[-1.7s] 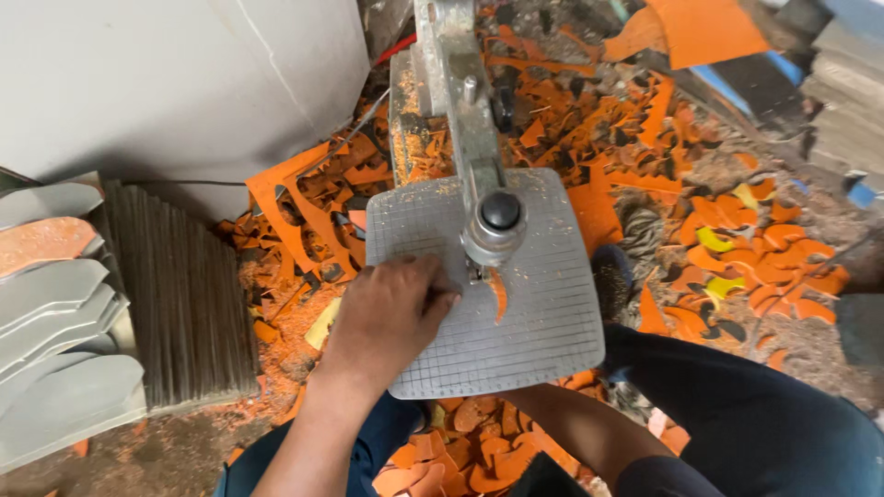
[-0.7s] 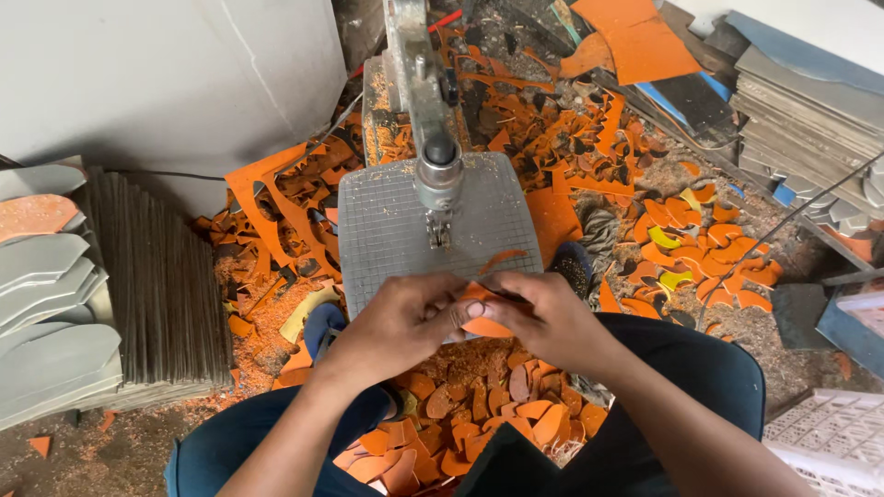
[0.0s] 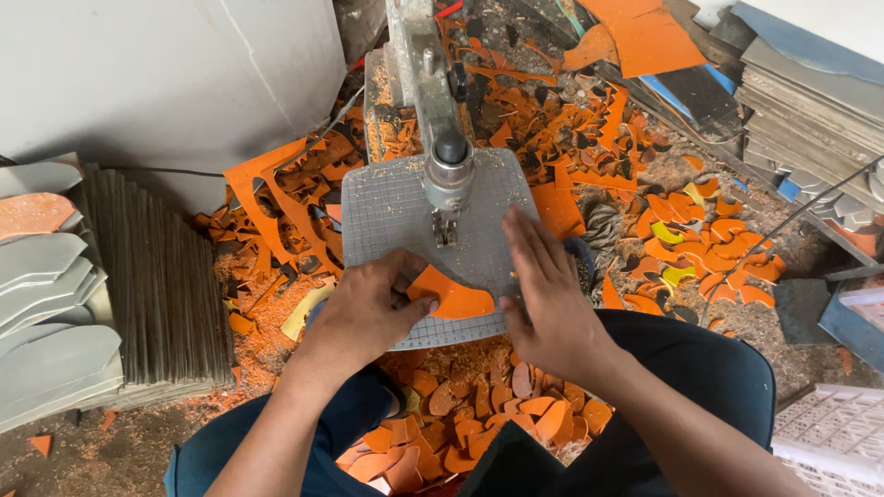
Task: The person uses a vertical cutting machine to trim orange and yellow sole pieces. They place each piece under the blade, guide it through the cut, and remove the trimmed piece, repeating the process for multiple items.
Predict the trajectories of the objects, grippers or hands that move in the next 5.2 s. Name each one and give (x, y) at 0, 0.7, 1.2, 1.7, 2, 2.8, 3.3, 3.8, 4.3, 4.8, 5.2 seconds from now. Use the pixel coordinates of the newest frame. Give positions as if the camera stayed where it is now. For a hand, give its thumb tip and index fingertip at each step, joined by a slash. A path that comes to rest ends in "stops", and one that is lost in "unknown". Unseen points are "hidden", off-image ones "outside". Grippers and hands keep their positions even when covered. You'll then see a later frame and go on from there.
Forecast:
orange sole piece: (450, 295) (450, 275) (450, 269) (449, 267) (451, 267) (449, 265) (445, 264) (442, 260) (439, 256) stops
left hand: (431, 305)/(423, 273) (434, 297)/(428, 251) (435, 290)/(428, 247) (434, 287)/(429, 242) (434, 286)/(429, 244) (428, 283)/(426, 241) (424, 278)/(426, 234) (419, 274)/(423, 229) (416, 266)/(422, 222) (425, 276)/(416, 229) (442, 276)/(417, 234)
right hand: (507, 294)/(508, 220) (475, 302)/(475, 271) (474, 296)/(473, 266) (475, 294)/(476, 268) (474, 292)/(482, 270) (471, 292)/(481, 267) (462, 288)/(483, 275) (460, 287)/(477, 271) (452, 286)/(471, 272) (448, 283)/(469, 269) (462, 288)/(479, 262)

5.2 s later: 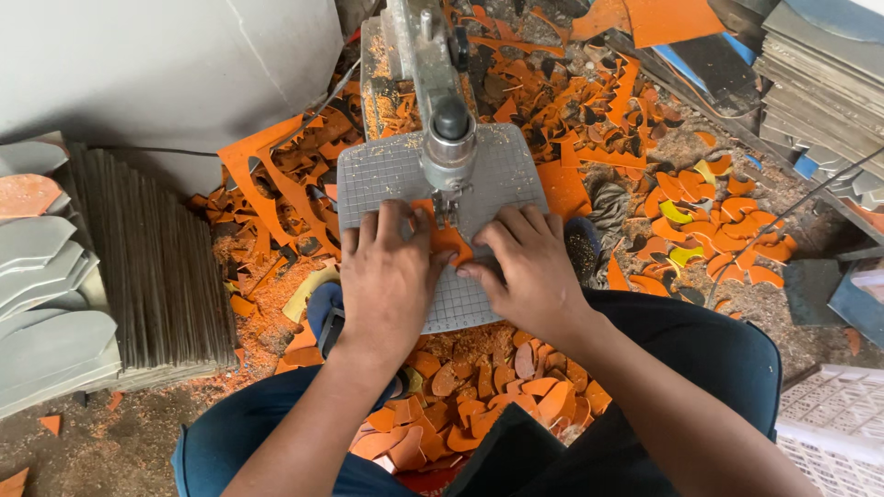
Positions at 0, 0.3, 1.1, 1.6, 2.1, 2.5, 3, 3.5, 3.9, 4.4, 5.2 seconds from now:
orange sole piece: (442, 235) (440, 233) (435, 227) (432, 222) (430, 218) (429, 212) (428, 207) (430, 217) (430, 216) (429, 210) (429, 204)
left hand: (444, 259)/(418, 215) (447, 259)/(420, 214) (442, 264)/(423, 206) (438, 255)/(423, 198) (434, 255)/(423, 196) (433, 252)/(426, 193) (426, 249)/(421, 192) (437, 262)/(413, 188) (441, 254)/(417, 201) (441, 250)/(420, 197) (434, 244)/(423, 190)
right hand: (464, 272)/(482, 244) (460, 268)/(480, 238) (450, 266)/(477, 207) (446, 261)/(479, 201) (442, 261)/(475, 200) (437, 260)/(474, 206) (434, 257)/(469, 204) (480, 230)/(471, 192) (499, 226)/(468, 198) stops

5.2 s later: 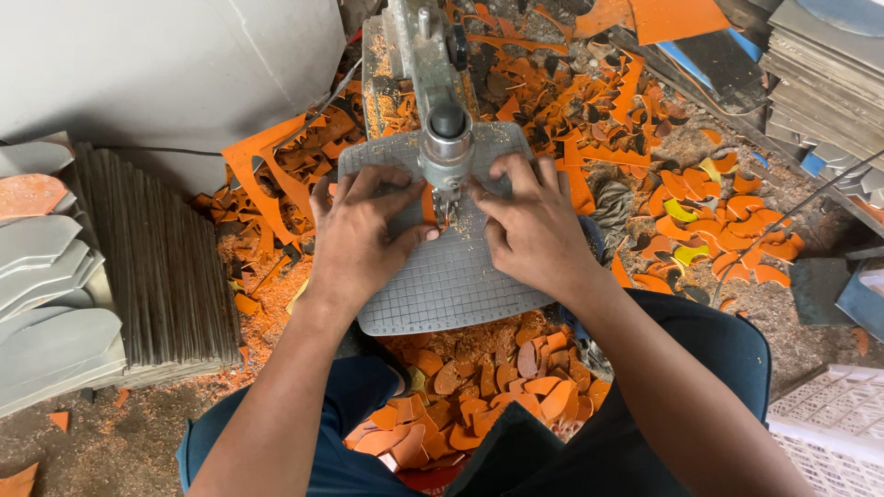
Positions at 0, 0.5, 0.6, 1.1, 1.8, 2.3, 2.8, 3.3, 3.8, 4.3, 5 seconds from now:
orange sole piece: (430, 203) (426, 194) (424, 183) (478, 185) hidden hidden hidden hidden hidden hidden hidden
orange sole piece: hidden hidden hidden hidden hidden hidden hidden hidden (472, 303) (472, 271) (467, 251)
left hand: (435, 243)/(424, 188) (425, 224)/(417, 187) (401, 183)/(394, 159) (376, 188)/(370, 178) (392, 218)/(394, 208) (393, 226)/(392, 211) (398, 231)/(393, 211) (410, 227)/(399, 199) (434, 281)/(431, 304) (433, 265)/(420, 251) (437, 257)/(431, 229)
right hand: (501, 222)/(474, 191) (492, 213)/(478, 185) (486, 211)/(477, 181) (475, 207)/(483, 172) (573, 290)/(599, 287) (393, 318)/(399, 294) (385, 287)/(393, 263) (452, 369)/(459, 348) (477, 344)/(480, 306) (490, 304)/(490, 258) (484, 284)/(483, 243)

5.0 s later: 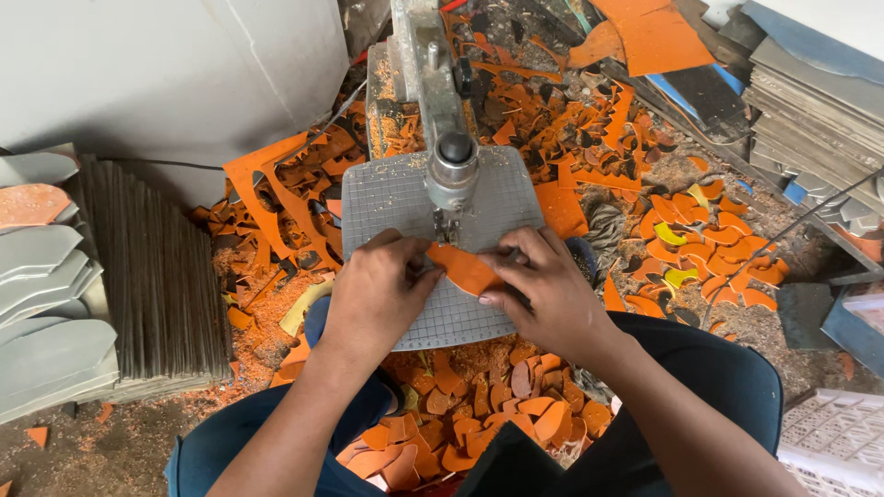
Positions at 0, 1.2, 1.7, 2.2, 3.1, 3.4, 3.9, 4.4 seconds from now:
orange sole piece: (466, 269) (463, 268) (460, 267) (458, 263) (451, 259) stops
left hand: (436, 274)/(430, 247) (452, 284)/(431, 241) (448, 283)/(429, 237) (442, 279)/(428, 230) (432, 271)/(429, 226) (427, 269)/(430, 222) (423, 263)/(430, 217) (445, 290)/(425, 234)
right hand: (482, 302)/(481, 261) (471, 299)/(485, 260) (464, 300)/(482, 262) (457, 299)/(481, 262) (442, 296)/(473, 262) (439, 294)/(471, 262) (437, 293)/(470, 263) (460, 294)/(477, 251)

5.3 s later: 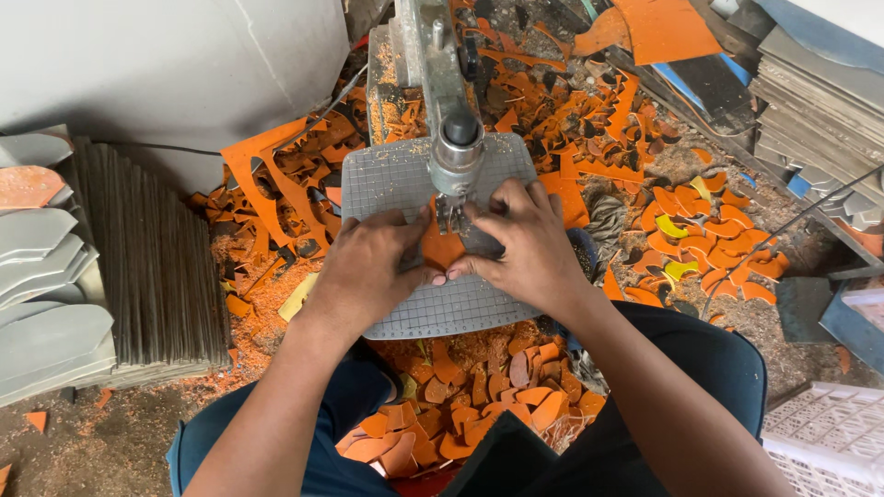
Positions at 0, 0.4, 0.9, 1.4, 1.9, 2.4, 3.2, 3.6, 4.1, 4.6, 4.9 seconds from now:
orange sole piece: (442, 242) (440, 239) (438, 238) (435, 234) (432, 229) (432, 231) (430, 224) (428, 219) (426, 214) (426, 208) (427, 203)
left hand: (441, 288)/(428, 215) (438, 284)/(432, 216) (436, 278)/(430, 214) (428, 275)/(432, 202) (427, 268)/(440, 198) (426, 263)/(410, 202) (435, 252)/(423, 207) (433, 248)/(420, 203) (429, 243)/(420, 203) (431, 239)/(418, 196) (426, 232)/(414, 184)
right hand: (451, 285)/(468, 215) (450, 280)/(469, 214) (448, 279)/(470, 210) (442, 275)/(470, 210) (437, 266)/(470, 214) (487, 236)/(476, 204) (480, 231)/(469, 217) (479, 229)/(472, 214) (480, 228)/(470, 208) (482, 225)/(475, 205) (483, 223)/(480, 201)

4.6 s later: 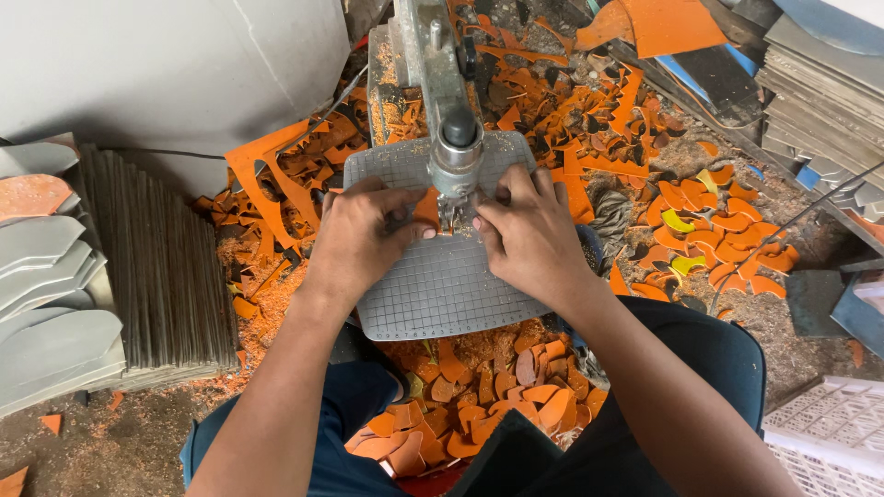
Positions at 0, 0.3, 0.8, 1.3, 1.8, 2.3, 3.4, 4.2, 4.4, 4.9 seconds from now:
orange sole piece: (428, 208) (429, 203) (492, 183) (668, 185) hidden hidden hidden hidden hidden hidden
yellow sole piece: hidden hidden hidden hidden hidden hidden hidden (476, 327) (457, 311) (503, 331)
left hand: (434, 239)/(420, 196) (429, 232)/(416, 185) (386, 183)/(383, 172) (383, 202)/(380, 194) (408, 237)/(398, 227) (411, 246)/(397, 236) (418, 231)/(397, 221) (455, 313)/(454, 322) (437, 298)/(435, 307) (490, 324)/(497, 337)
right hand: (485, 224)/(478, 204) (486, 222)/(482, 200) (496, 209)/(497, 185) (648, 206)/(696, 194) (427, 343)/(415, 319) (423, 295)/(419, 269) (429, 329)/(427, 311) (486, 347)/(492, 352) (510, 368)/(517, 363) (510, 322)/(491, 304)

